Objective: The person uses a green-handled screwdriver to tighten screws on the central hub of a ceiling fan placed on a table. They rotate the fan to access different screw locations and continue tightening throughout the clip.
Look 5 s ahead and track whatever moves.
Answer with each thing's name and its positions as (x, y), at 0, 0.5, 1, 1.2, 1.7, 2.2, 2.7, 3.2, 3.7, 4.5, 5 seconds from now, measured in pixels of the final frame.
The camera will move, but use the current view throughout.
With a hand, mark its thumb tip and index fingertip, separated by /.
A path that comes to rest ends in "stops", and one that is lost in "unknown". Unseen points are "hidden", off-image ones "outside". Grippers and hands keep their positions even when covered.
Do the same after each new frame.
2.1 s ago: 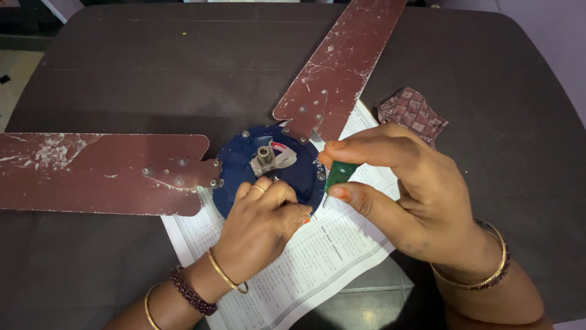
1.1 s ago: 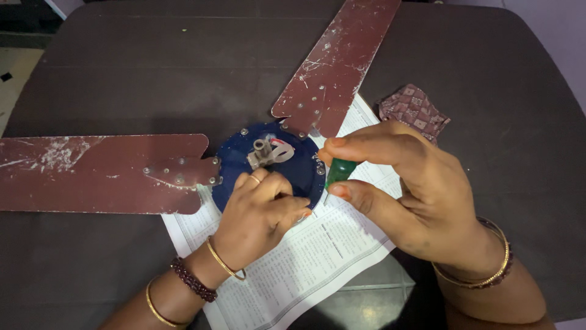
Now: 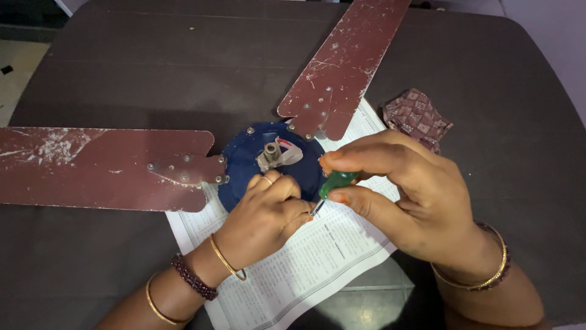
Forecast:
green-handled screwdriver: (333, 185) (332, 191) (336, 187) (341, 181) (339, 187) (328, 195) (335, 182) (340, 168) (332, 179) (333, 175) (335, 176)
left hand: (311, 223)/(309, 216) (310, 223)/(310, 212) (310, 221)/(309, 213) (310, 220)/(309, 209) (313, 221)/(315, 205) (314, 222)/(308, 213) (288, 214)/(314, 203) (312, 209)/(314, 200) (310, 211)/(312, 209) stops
right hand: (339, 196)/(338, 160) (335, 206)/(340, 172) (327, 211)/(330, 166) (326, 202)/(327, 162) (311, 204)/(317, 164) (353, 201)/(320, 167) (335, 204)/(330, 157) (327, 191)/(343, 140) (348, 185)/(330, 142) (332, 199)/(331, 143) (338, 191)/(337, 154)

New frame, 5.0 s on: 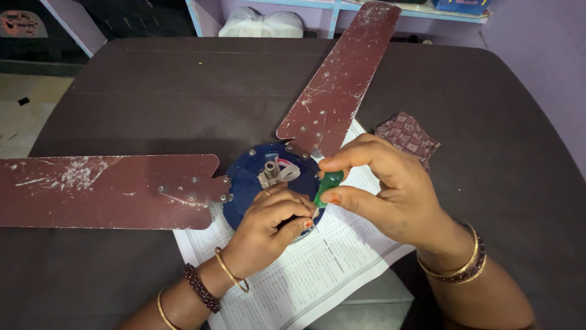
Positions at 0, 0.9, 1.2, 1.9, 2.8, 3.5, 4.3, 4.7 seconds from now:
green-handled screwdriver: (327, 185) (324, 190) (330, 190) (321, 193) (324, 188) (316, 198) (321, 195) (324, 191)
right hand: (330, 198)/(327, 166) (327, 203)/(321, 169) (320, 208)/(325, 175) (328, 205)/(313, 171) (322, 204)/(318, 170) (328, 200)/(309, 177) (325, 207)/(309, 176) (325, 208)/(318, 180)

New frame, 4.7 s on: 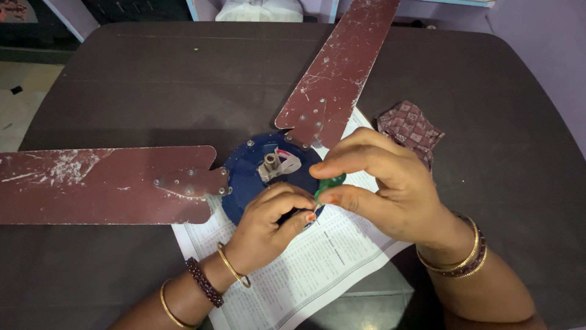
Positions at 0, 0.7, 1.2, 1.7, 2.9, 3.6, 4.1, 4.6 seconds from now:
right hand: (327, 203)/(321, 174) (336, 191)/(312, 173) (319, 208)/(323, 171) (346, 191)/(318, 180) (336, 191)/(318, 171) (322, 202)/(329, 169) (313, 200)/(333, 165) (328, 194)/(316, 170)

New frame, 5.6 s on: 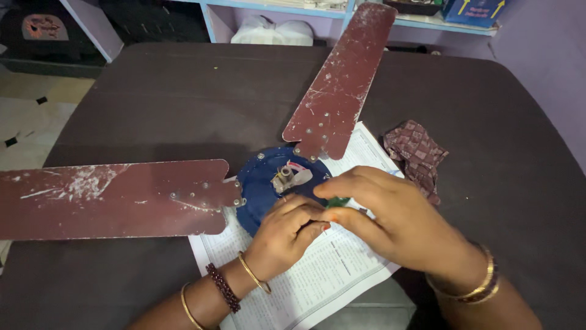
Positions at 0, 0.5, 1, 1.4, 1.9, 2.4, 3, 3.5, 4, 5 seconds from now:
green-handled screwdriver: (336, 204) (340, 204) (332, 196) (339, 192) (331, 207) (335, 191) (347, 180) (354, 176) (347, 187) (365, 190)
left hand: (325, 227)/(324, 219) (324, 227)/(320, 223) (322, 226)/(320, 221) (322, 224)/(321, 217) (321, 233)/(318, 225) (325, 232)/(320, 223) (323, 224)/(326, 207) (332, 249)/(331, 202) (329, 232)/(328, 198) (333, 232)/(330, 203)
right hand: (333, 217)/(321, 190) (346, 211)/(334, 191) (333, 203)/(326, 180) (326, 203)/(333, 176) (340, 210)/(317, 187) (337, 193)/(332, 165) (343, 182)/(345, 156) (358, 178)/(341, 150) (347, 191)/(341, 169) (371, 195)/(354, 181)

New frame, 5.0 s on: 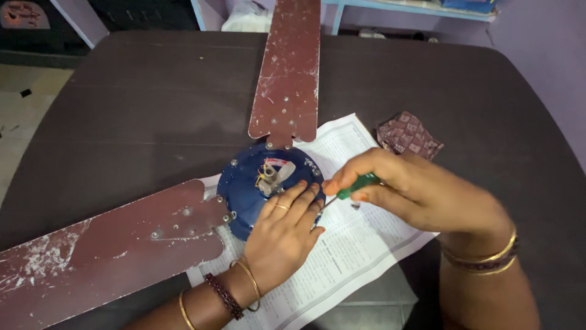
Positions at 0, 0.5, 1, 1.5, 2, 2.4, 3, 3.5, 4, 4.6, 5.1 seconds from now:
green-handled screwdriver: (352, 190) (339, 182) (335, 170) (344, 180) (336, 176) (339, 183) (340, 187) (334, 191) (332, 197) hidden hidden
left hand: (321, 232)/(318, 202) (319, 231)/(317, 200) (320, 231)/(316, 200) (321, 230)/(318, 202) (319, 228)/(317, 199) (321, 227)/(319, 201) (300, 227)/(308, 206) (291, 204)/(286, 162) (290, 201)/(289, 162) (289, 198)/(291, 172) (283, 188)/(289, 163)
right hand: (357, 196)/(339, 181) (335, 193)/(329, 178) (319, 191)/(327, 152) (352, 184)/(334, 158) (326, 194)/(329, 166) (334, 204)/(328, 176) (342, 193)/(327, 180) (329, 203)/(321, 192) (321, 231)/(302, 224) (324, 135)/(332, 179) (346, 143)/(332, 182)

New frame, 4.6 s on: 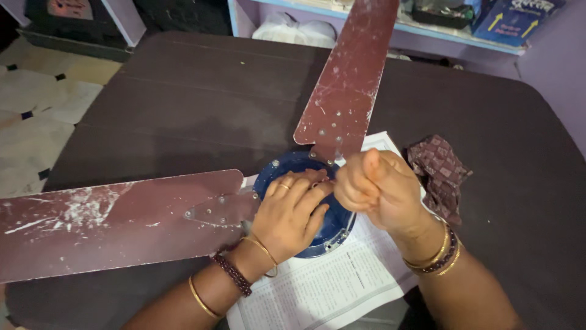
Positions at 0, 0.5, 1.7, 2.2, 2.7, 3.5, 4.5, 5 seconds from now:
green-handled screwdriver: hidden hidden (382, 179) hidden hidden hidden (347, 243) (373, 212)
left hand: (324, 209)/(330, 183) (319, 198)/(329, 174) (323, 197)/(332, 175) (320, 197)/(332, 176) (321, 196)/(330, 176) (322, 197)/(330, 174) (321, 201)/(327, 177) (352, 240)/(353, 225)
right hand: (380, 153)/(378, 196) (403, 163)/(379, 200) (404, 154)/(389, 193) (392, 176)/(371, 204) (412, 179)/(381, 205) (390, 199)/(391, 225) (314, 261)/(337, 230) (356, 231)/(362, 195)

